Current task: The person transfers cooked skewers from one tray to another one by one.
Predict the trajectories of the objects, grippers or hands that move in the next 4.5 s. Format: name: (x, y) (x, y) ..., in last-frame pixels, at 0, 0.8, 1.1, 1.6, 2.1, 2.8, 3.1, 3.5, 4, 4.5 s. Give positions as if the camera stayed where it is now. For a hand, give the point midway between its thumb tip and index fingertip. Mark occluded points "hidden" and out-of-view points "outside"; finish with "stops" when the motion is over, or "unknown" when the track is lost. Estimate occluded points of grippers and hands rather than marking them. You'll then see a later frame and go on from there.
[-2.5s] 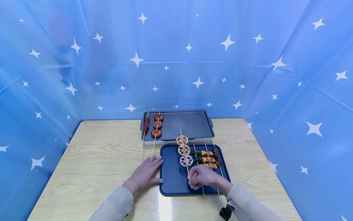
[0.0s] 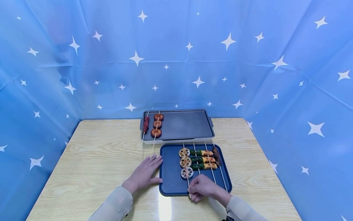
right hand: (193, 193) (197, 183) (209, 161) (226, 151) (225, 157) stops

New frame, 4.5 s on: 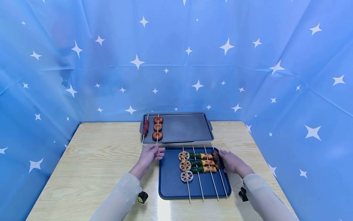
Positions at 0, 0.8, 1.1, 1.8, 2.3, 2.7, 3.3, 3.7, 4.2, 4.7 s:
skewer of round orange-brown slices: (158, 127) (158, 127) (159, 126) (166, 130) (170, 137) (173, 148) (173, 163) (171, 164) (173, 163) (174, 164)
left hand: (163, 146) (166, 147) (168, 147) (173, 155) (174, 165) (171, 177) (166, 191) (168, 192) (179, 191) (183, 192)

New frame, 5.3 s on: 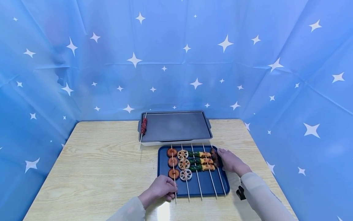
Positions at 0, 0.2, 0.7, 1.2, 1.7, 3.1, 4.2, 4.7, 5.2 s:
red meat skewer: (144, 126) (144, 126) (144, 126) (144, 126) (144, 126) (144, 126) (146, 126) (146, 124) (150, 123)
left hand: (182, 191) (180, 189) (169, 173) (155, 159) (150, 151) (149, 143) (151, 144) (152, 144) (155, 144)

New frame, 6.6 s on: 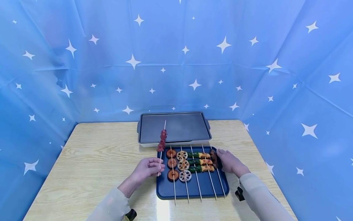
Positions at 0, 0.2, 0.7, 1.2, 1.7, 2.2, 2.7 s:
red meat skewer: (162, 141) (165, 147) (166, 159) (161, 167) (160, 166) (163, 166) hidden
left hand: (166, 165) (168, 172) (163, 185) (156, 193) (161, 192) (168, 193) unknown

